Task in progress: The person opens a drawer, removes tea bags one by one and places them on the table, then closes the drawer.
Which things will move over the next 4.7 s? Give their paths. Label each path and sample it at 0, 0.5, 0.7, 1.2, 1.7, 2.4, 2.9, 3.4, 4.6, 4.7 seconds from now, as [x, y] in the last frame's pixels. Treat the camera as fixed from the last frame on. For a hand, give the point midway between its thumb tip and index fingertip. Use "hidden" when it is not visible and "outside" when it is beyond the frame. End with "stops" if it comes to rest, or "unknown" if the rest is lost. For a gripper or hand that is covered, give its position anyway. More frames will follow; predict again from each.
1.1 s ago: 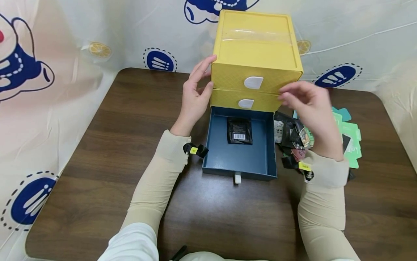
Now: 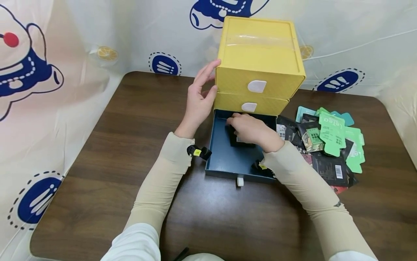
black tea bag with barcode: [241, 137] [241, 138] [241, 140] [244, 145] [252, 150] [253, 147] [247, 147] [242, 144] [292, 127] [301, 126]
right hand: [225, 129] [224, 131] [223, 129] [226, 131] [235, 136] [239, 136] [236, 129] [237, 126] [297, 110] [307, 111]

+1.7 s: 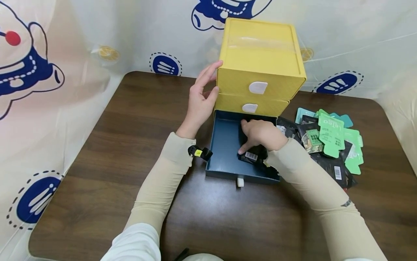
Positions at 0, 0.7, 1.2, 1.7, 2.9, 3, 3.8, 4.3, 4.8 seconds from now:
black tea bag with barcode: [253, 151] [253, 148] [248, 148] [243, 145] [293, 128] [302, 127] [326, 132] stops
right hand: [235, 136] [239, 136] [237, 129] [238, 126] [298, 111] [307, 112] [336, 123] [344, 127] [286, 145]

